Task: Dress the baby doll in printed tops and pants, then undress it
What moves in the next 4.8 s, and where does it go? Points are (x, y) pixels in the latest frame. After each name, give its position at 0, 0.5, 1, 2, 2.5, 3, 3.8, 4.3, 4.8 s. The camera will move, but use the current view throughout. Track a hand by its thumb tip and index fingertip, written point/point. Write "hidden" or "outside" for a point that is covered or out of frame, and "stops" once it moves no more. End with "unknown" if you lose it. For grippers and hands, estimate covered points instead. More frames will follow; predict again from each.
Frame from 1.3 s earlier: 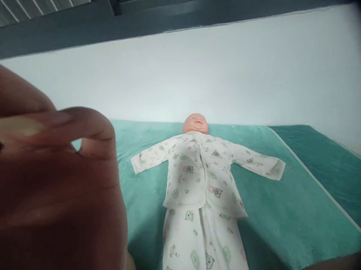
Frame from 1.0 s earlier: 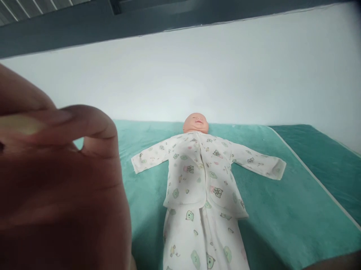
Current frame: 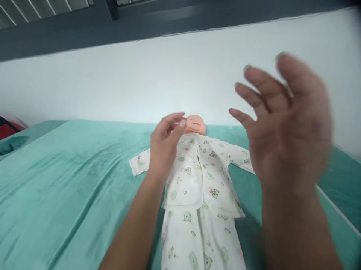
left hand: (186, 122)/(186, 115) (187, 141)/(199, 137) (186, 147)/(196, 144) (194, 151)/(195, 151) (194, 150)/(196, 148) (193, 151)/(195, 150) (193, 150)/(194, 153) (196, 151)/(198, 156) (190, 154)/(193, 157)
right hand: (267, 100)/(261, 62) (205, 138)/(198, 138) (204, 141)/(201, 143) (200, 148)/(201, 151) (201, 149)/(200, 150) (202, 148)/(200, 150) (196, 153)/(196, 151) (194, 157)/(196, 153) (197, 162)/(196, 153)

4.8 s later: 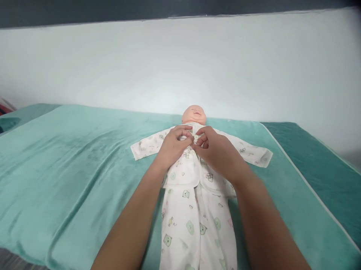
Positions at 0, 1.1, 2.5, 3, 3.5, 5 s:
left hand: (191, 139)/(193, 142) (194, 147)/(193, 152) (194, 147)/(192, 153) (197, 151)/(195, 156) (195, 152)/(195, 162) (191, 146)/(195, 141)
right hand: (197, 147)/(197, 139) (192, 142)/(203, 156) (195, 141)/(204, 154) (195, 140)/(204, 153) (193, 140)/(203, 153) (209, 126)/(212, 137)

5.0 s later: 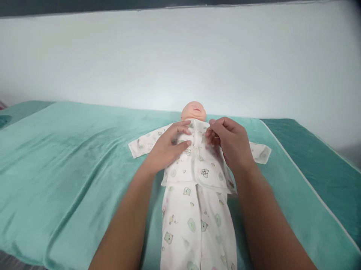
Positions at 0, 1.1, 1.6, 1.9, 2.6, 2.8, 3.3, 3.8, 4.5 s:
white printed baby pants: (199, 227) (199, 227) (199, 227) (199, 227) (199, 227) (199, 227) (199, 227) (199, 227) (202, 242)
left hand: (190, 143)/(194, 138) (188, 134)/(199, 124) (158, 149)/(161, 133) (137, 153)/(133, 140) (128, 153)/(131, 139) (132, 151)/(136, 136) (136, 155)/(135, 143) (154, 182)/(157, 167) outside
right hand: (209, 122)/(212, 134) (201, 129)/(192, 125) (233, 148)/(234, 137) (265, 156)/(269, 152) (273, 153)/(273, 149) (262, 151)/(261, 142) (249, 167)/(249, 153) (236, 198)/(229, 183) outside

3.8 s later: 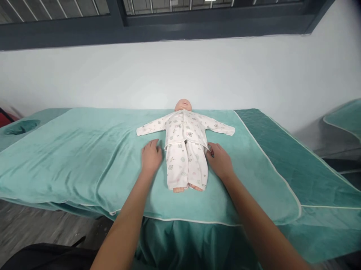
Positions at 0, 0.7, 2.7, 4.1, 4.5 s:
left hand: (158, 147)/(159, 140) (179, 194)/(177, 179) (172, 126)/(174, 127) (166, 144)/(164, 136) (167, 144)/(167, 144)
right hand: (209, 151)/(206, 145) (200, 191)/(201, 191) (199, 129)/(197, 128) (241, 131)/(239, 126) (225, 133)/(227, 127)

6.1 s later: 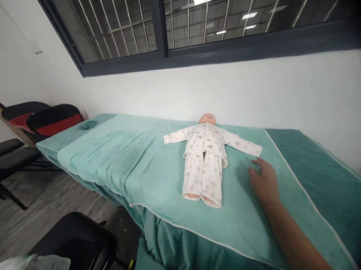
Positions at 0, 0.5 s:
right hand: (250, 167)/(251, 161) (197, 180)/(195, 160)

